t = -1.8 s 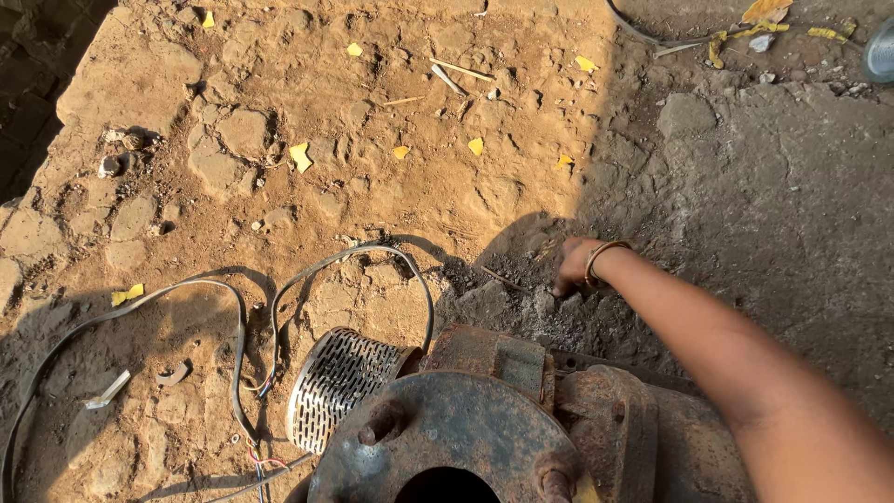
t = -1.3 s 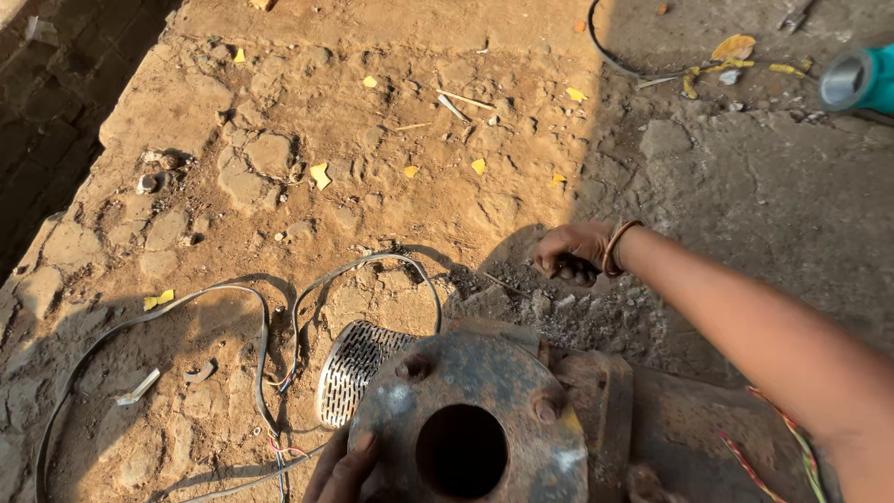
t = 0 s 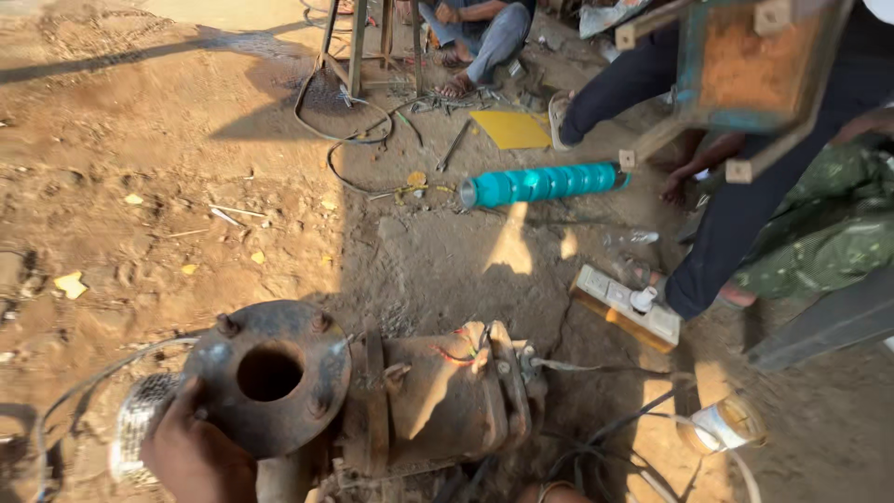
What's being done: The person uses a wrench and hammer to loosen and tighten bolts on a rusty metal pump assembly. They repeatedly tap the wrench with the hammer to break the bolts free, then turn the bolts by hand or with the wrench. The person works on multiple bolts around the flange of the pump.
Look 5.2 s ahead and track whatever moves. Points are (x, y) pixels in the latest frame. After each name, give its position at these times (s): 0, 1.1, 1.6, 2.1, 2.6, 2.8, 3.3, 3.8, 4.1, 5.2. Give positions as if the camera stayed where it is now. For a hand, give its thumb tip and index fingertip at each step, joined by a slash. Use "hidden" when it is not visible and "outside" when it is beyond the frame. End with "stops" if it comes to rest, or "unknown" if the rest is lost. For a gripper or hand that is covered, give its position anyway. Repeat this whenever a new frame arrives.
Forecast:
short silver open-end wrench: hidden outside outside outside outside (322, 499) (324, 501) (325, 493) stops
left hand: (197, 396)/(202, 377) (203, 377)/(213, 356) (184, 368)/(176, 355) (175, 369)/(186, 358) (159, 375)/(169, 356) (155, 380)/(165, 364) (143, 377)/(154, 360) (164, 369)/(171, 371) (166, 366)/(190, 355) (181, 366)/(203, 351)

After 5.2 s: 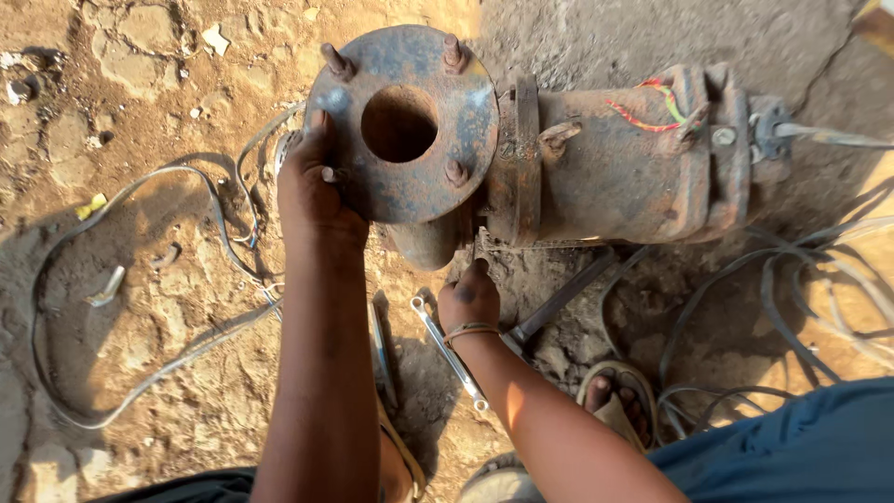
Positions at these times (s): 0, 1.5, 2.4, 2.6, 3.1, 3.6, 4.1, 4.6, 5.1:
long silver ring wrench: (448, 354) (464, 344) (500, 308) (502, 311) (499, 309) (500, 310) (501, 306) (497, 307) (491, 296)
short silver open-end wrench: (474, 254) (446, 311) stops
left hand: (316, 118)/(335, 102) (331, 98)/(342, 87) (325, 103)/(322, 103) (326, 104)/(321, 103) (317, 108)/(338, 90) (315, 109)/(338, 98) (320, 113)/(333, 103) (308, 151)/(342, 140) (501, 276)/(488, 294)
right hand: (459, 280)/(472, 270) (465, 324)/(467, 319) (495, 275)/(487, 261) (492, 275)/(485, 269) (488, 269)/(487, 276) (481, 281)/(497, 264) (492, 288)/(494, 275) (479, 277)/(498, 254) (493, 313)/(490, 300)

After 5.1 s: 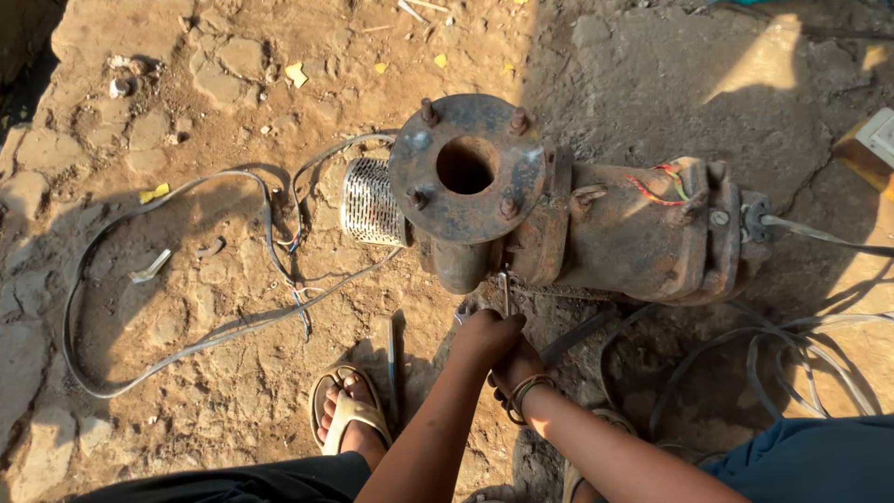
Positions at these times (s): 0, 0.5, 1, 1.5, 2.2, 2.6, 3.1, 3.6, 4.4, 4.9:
long silver ring wrench: (506, 328) (504, 330) (501, 324) (508, 335) (439, 354) (443, 370) (490, 329) (508, 327) (505, 343) (510, 346)
left hand: (514, 315)/(498, 331) (515, 323)/(503, 329) (513, 336)/(503, 335) (509, 336)/(498, 343) (434, 370)/(435, 365) (435, 376)/(429, 377) (487, 354)/(488, 348) (523, 347)/(497, 311) (519, 357)/(517, 341) (530, 369)/(536, 362)
right hand: (498, 351)/(497, 339) (493, 365)/(494, 363) (487, 374)/(490, 368) (494, 350)/(502, 343) (531, 380)/(523, 362) (535, 378)/(529, 356) (497, 320)/(495, 327) (504, 299)/(508, 296) (496, 299)/(502, 307) (501, 302)/(505, 294)

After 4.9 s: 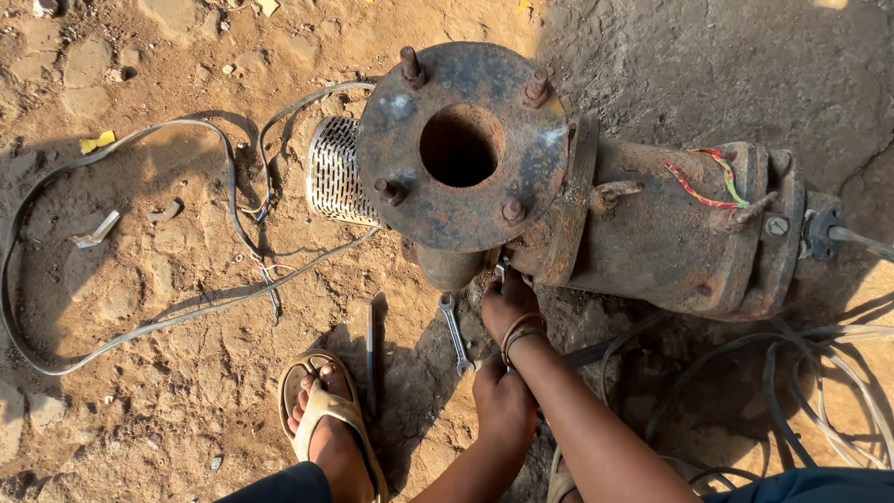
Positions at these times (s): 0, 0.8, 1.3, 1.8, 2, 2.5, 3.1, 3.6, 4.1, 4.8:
long silver ring wrench: (503, 330) (462, 347) (444, 338) (523, 366) (514, 343) (520, 333) (436, 355) (456, 387) stops
metal-handled sledge hammer: (578, 358) (578, 358) (578, 358) (578, 358) (578, 358) (578, 358) (578, 358) (564, 380) (587, 363) (709, 479)
dark steel chisel: (370, 358) (370, 358) (370, 358) (370, 358) (370, 358) (370, 358) (370, 358) (368, 355) (409, 349) (441, 364)
left hand: (523, 364)/(530, 356) (488, 366)/(481, 354) (441, 331)/(443, 329) (426, 275)/(428, 270) (442, 279)/(445, 275) (491, 282)/(500, 283) (454, 316)/(445, 305) (373, 322)/(362, 312) (390, 315)/(379, 304) (459, 337)/(453, 317)
right hand: (497, 282)/(501, 273) (458, 315)/(471, 303) (475, 314)/(491, 308) (506, 313)/(501, 321) (506, 297)/(503, 285) (503, 299)/(508, 279) (486, 340)/(486, 323) (541, 391)/(539, 379) (547, 391)/(545, 367) (703, 488)/(683, 463)

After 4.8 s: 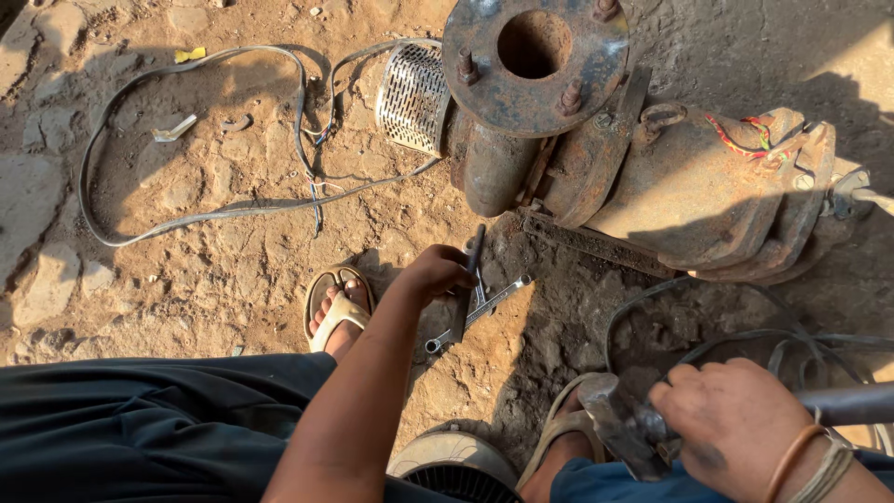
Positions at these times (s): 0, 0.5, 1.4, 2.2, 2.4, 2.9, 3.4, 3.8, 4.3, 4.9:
metal-handled sledge hammer: (705, 415) (702, 398) (701, 419) (685, 407) (680, 400) (684, 403) (682, 417) (677, 414) (711, 281) (633, 265)
dark steel chisel: (468, 282) (519, 269) (520, 275) (567, 249) (564, 209) (572, 178) (569, 179) (572, 179) (575, 183) (568, 199)
left hand: (480, 287)/(476, 272) (519, 273)/(510, 257) (517, 271)/(511, 276) (557, 255)/(565, 232) (578, 224)/(564, 222) (553, 193)/(565, 176) (554, 188)/(565, 169) (553, 183)/(568, 171) (561, 194)/(561, 188) (542, 217)/(550, 207)
right hand: (696, 439)/(680, 415) (685, 421)/(673, 398) (671, 433)/(657, 418) (666, 422)/(650, 407) (662, 415)/(642, 397) (663, 422)/(649, 407) (665, 432)/(650, 419) (663, 428)/(647, 415) (704, 330)/(691, 290) (588, 237)/(596, 218)

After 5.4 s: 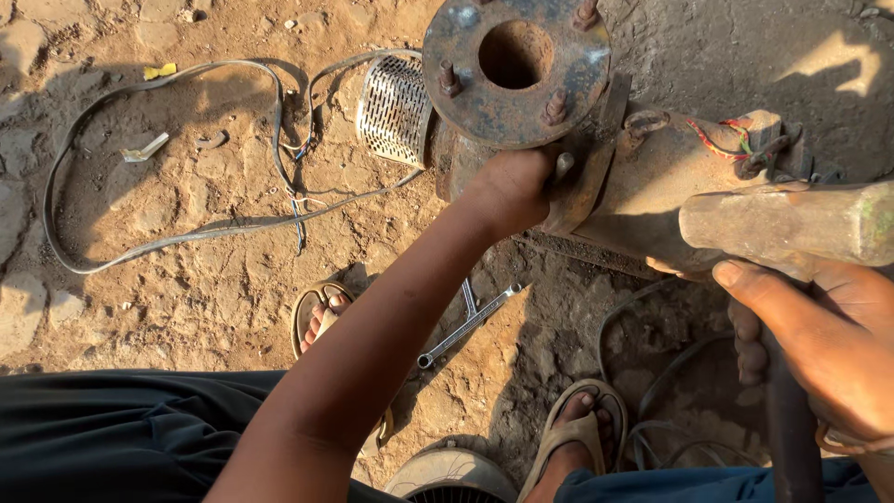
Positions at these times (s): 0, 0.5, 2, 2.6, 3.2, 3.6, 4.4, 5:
metal-handled sledge hammer: (785, 293) (749, 298) (708, 275) (834, 242) (627, 301) (658, 289) (757, 249) (758, 210)
dark steel chisel: (560, 169) (552, 179) (560, 183) (559, 182) (572, 197) (554, 174) (559, 176) (560, 179)
left hand: (542, 196)/(549, 181) (535, 200)/(549, 180) (547, 207)/(553, 193) (526, 204)/(547, 180) (549, 216)/(563, 191) (557, 198)/(558, 180) (552, 197)/(554, 183) (560, 195)/(558, 181)
right hand: (726, 272)/(720, 284) (697, 286)/(696, 296) (659, 256)/(671, 261) (730, 244)/(724, 240) (589, 289)/(599, 293) (619, 272)/(628, 276) (692, 242)/(696, 248) (728, 145)/(730, 207)

